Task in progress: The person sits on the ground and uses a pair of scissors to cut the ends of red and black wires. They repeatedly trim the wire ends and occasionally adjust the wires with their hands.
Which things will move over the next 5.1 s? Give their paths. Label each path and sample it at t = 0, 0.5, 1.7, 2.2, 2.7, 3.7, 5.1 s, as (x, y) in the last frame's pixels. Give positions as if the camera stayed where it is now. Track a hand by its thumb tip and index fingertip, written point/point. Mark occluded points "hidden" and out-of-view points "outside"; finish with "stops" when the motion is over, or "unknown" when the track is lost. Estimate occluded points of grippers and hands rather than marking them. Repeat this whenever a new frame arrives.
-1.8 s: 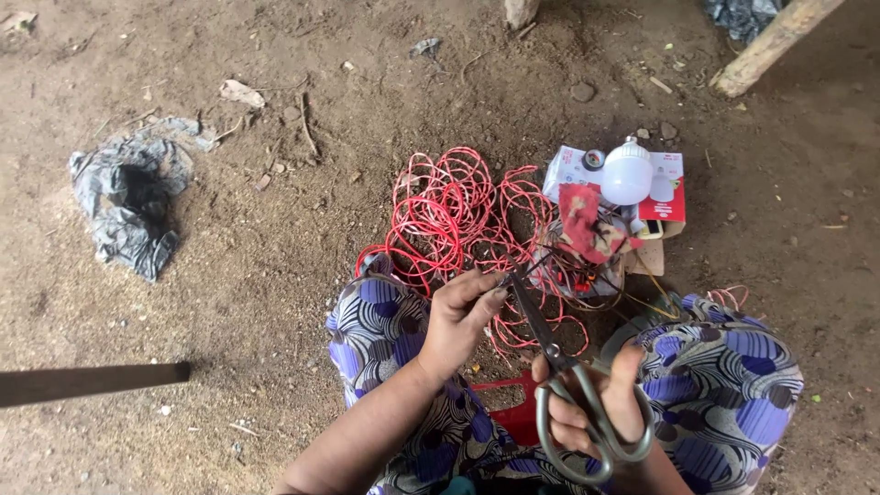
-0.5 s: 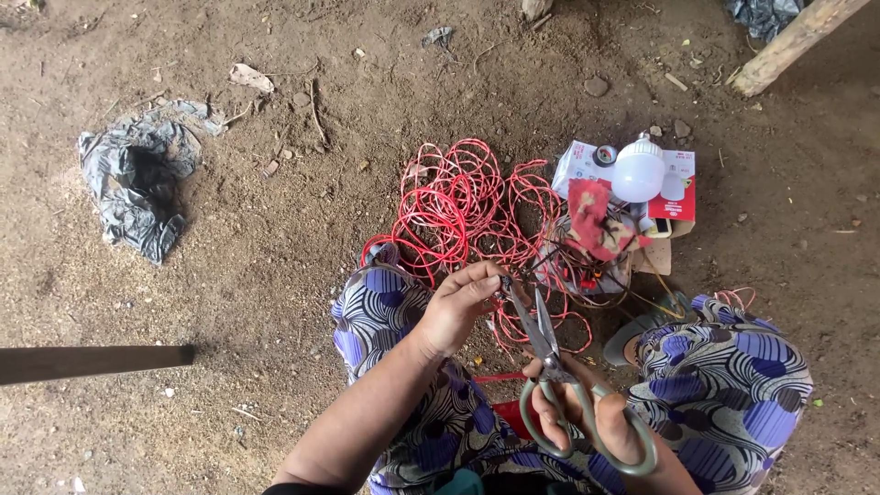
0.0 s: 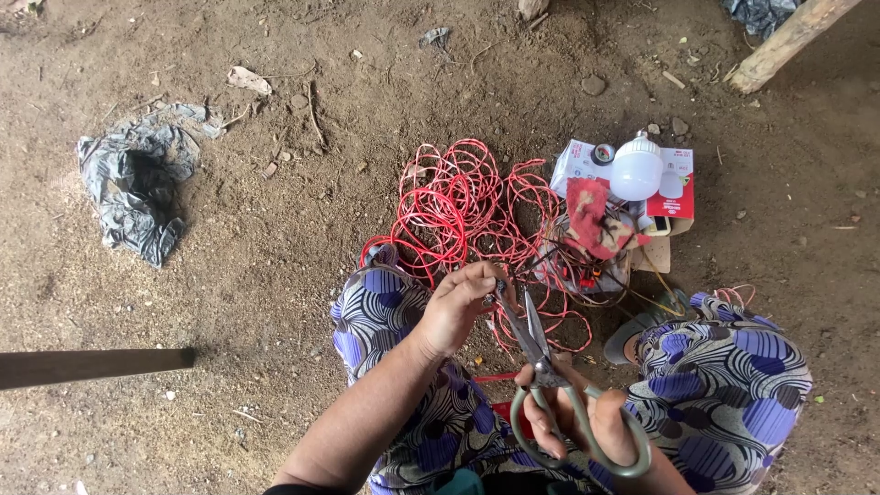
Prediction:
large scissors with grey-green handles: (549, 374) (546, 374) (540, 376) (539, 372) (622, 349) (540, 385) (548, 386)
black and red wire ends: (499, 285) (495, 281) (497, 287) (503, 281) (499, 290) (486, 302) (489, 308)
left hand: (494, 283)/(502, 294) (489, 279)/(498, 288) (489, 284)/(500, 293) (504, 290)/(501, 298) (495, 304)/(500, 316) (481, 309)/(476, 325) (488, 315)/(493, 319)
right hand: (626, 396)/(518, 382) (621, 393)/(517, 386) (604, 406)/(513, 382) (595, 406)/(512, 374) (690, 393)/(578, 354) (592, 400)/(513, 398) (591, 397)/(522, 404)

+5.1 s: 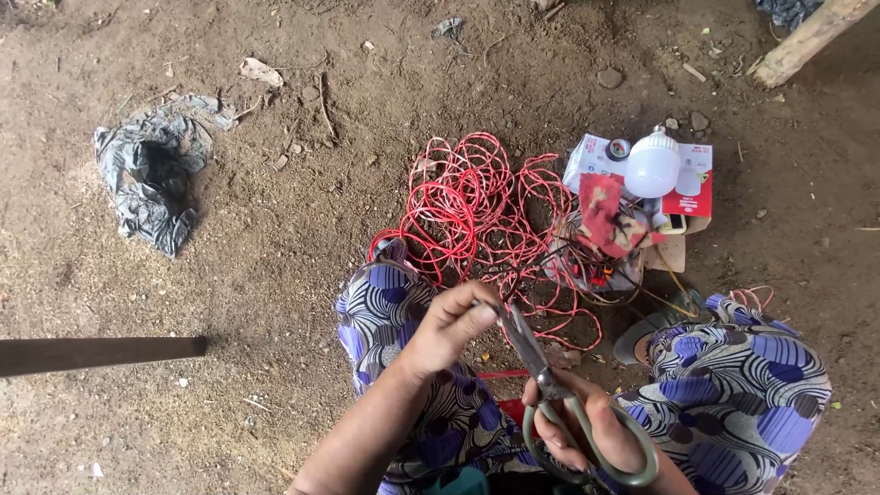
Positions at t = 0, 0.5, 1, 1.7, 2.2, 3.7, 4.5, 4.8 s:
large scissors with grey-green handles: (553, 388) (553, 384) (554, 391) (550, 398) (531, 392) (615, 338) (548, 308) (535, 321)
black and red wire ends: (495, 307) (493, 299) (493, 309) (492, 315) (489, 307) (495, 300) (518, 303) (511, 309)
left hand: (493, 313)/(499, 318) (487, 304)/(490, 309) (488, 312)/(491, 316) (489, 323)/(491, 327) (488, 316)/(485, 321) (490, 305)/(494, 297) (515, 309)/(514, 302) (508, 317)/(509, 303)
right hand: (597, 401)/(527, 404) (598, 398)/(526, 400) (601, 394)/(528, 411) (607, 385)/(530, 424) (553, 427)/(504, 400) (594, 411)/(588, 328) (522, 318)/(539, 285) (519, 325)/(524, 287)

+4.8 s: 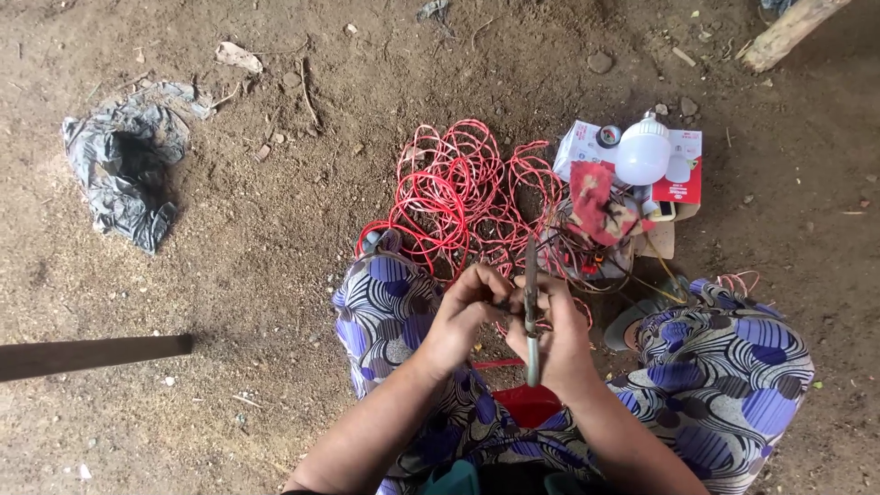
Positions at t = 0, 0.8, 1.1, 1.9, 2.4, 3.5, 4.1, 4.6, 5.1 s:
large scissors with grey-green handles: (531, 316) (568, 308) (570, 301) (569, 293) (532, 322) (562, 289) (568, 290) (575, 285) (548, 297)
black and red wire ends: (506, 304) (522, 298) (521, 298) (528, 305) (509, 305) (514, 302) (524, 308) (511, 291) (510, 298)
left hand: (503, 313)/(505, 298) (516, 301)/(520, 294) (519, 308)/(518, 298) (524, 308)/(521, 303) (500, 308)/(507, 301) (509, 307)/(506, 297) (515, 312)/(508, 305) (499, 297)/(489, 289) (508, 306)/(510, 289)
right hand: (514, 320)/(519, 282) (537, 312)/(561, 276) (529, 318)/(552, 276) (540, 311)/(557, 271) (522, 307)/(530, 283) (528, 312)/(546, 272) (535, 311)/(557, 272) (536, 303)/(572, 261) (519, 311)/(543, 270)

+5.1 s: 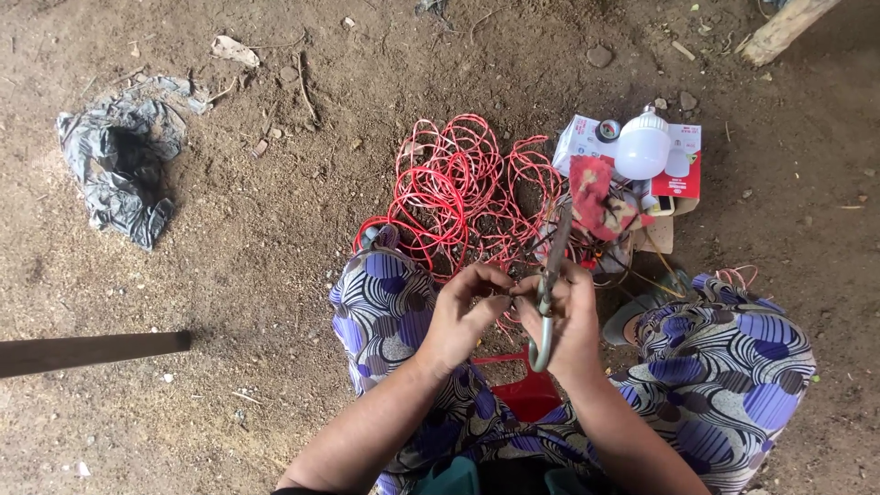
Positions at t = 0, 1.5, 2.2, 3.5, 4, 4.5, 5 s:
large scissors with grey-green handles: (547, 292) (541, 320) (547, 297) (527, 304) (548, 289) (534, 319) (544, 284)
black and red wire ends: (509, 293) (517, 311) (521, 311) (511, 318) stops
left hand: (507, 300)/(509, 283) (506, 315)/(508, 303) (514, 312)/(520, 302) (514, 330)/(507, 324) (504, 325)/(504, 317) (502, 324)/(500, 316) (506, 324)/(508, 311)
right hand: (518, 305)/(542, 264) (523, 324)/(533, 271) (527, 316)/(536, 270) (527, 321)/(545, 259) (524, 315)/(547, 246) (516, 324)/(533, 257) (518, 325)/(534, 252)

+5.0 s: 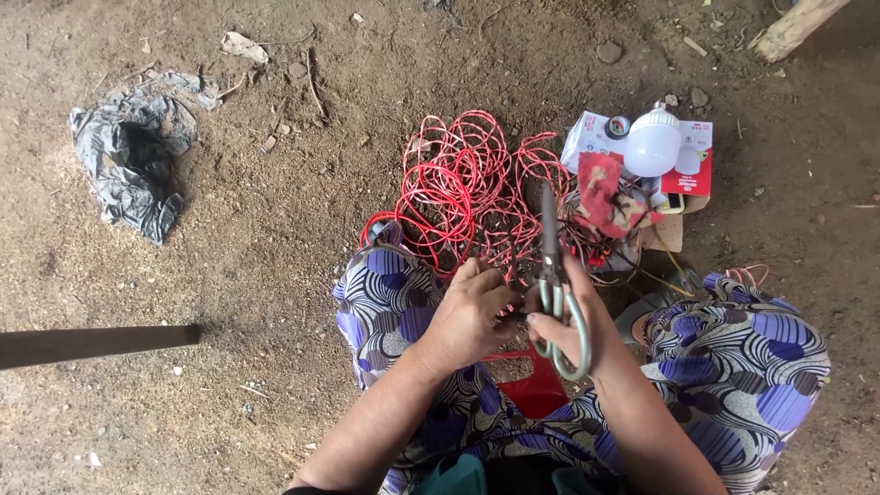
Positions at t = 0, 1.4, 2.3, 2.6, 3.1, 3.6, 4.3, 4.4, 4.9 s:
large scissors with grey-green handles: (554, 279) (561, 299) (585, 273) (571, 282) (584, 276) (589, 271) (556, 290) stops
black and red wire ends: (518, 315) (522, 307) (533, 303) (536, 308) (541, 312) (540, 312) (529, 319) (529, 319) (525, 308)
left hand: (516, 320)/(518, 306) (519, 322)/(517, 312) (526, 311)/(522, 310) (529, 314)/(523, 312) (538, 317)/(530, 326) (540, 325)/(527, 333) (522, 339)/(514, 331) (521, 338)/(514, 330) (518, 328)/(512, 319)
right hand: (528, 320)/(544, 247) (535, 307)/(557, 242) (550, 299)/(568, 238) (549, 308)/(560, 250) (557, 303)/(582, 260) (558, 300)/(584, 260) (537, 315)/(557, 271) (539, 313)/(558, 269) (535, 308)/(566, 245)

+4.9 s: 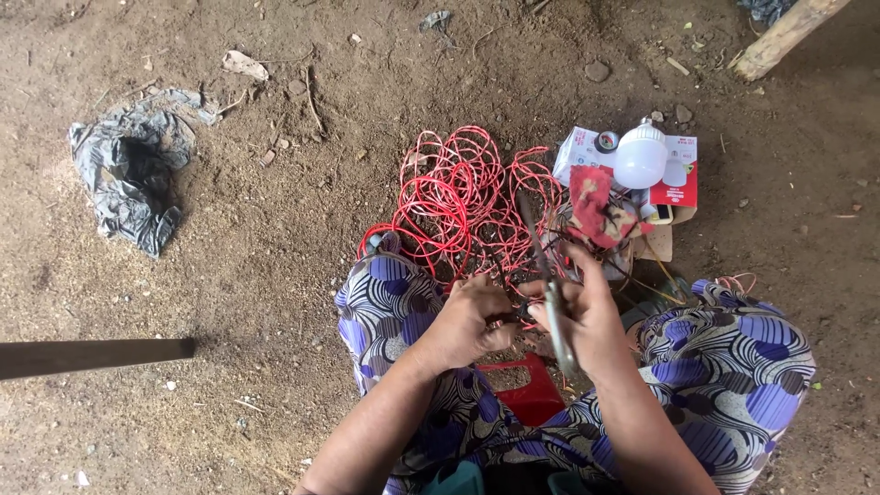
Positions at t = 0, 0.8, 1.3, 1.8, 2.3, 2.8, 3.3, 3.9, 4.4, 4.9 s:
large scissors with grey-green handles: (551, 289) (576, 294) (568, 296) (546, 309) (581, 288) (548, 302) (544, 310) (545, 305) (535, 306) (551, 299)
black and red wire ends: (523, 313) (535, 307) (535, 310) (524, 325) (529, 315) (514, 293) (519, 289) (511, 287) (507, 288) (518, 289)
left hand: (516, 333)/(510, 325) (530, 320)/(526, 324) (528, 340)/(518, 332) (517, 352)/(505, 342) (523, 335)/(519, 333) (513, 303)/(510, 299) (515, 293)/(516, 293) (505, 283)/(505, 280) (503, 275)/(505, 277) (511, 292)/(512, 283)
right hand: (532, 312)/(560, 251) (544, 310)/(577, 267) (544, 314)/(569, 270) (532, 321)/(543, 278) (549, 301)/(566, 254) (519, 312)/(535, 275) (520, 317)/(532, 281) (521, 311)/(531, 278) (514, 315)/(524, 282) (523, 308)/(541, 271)

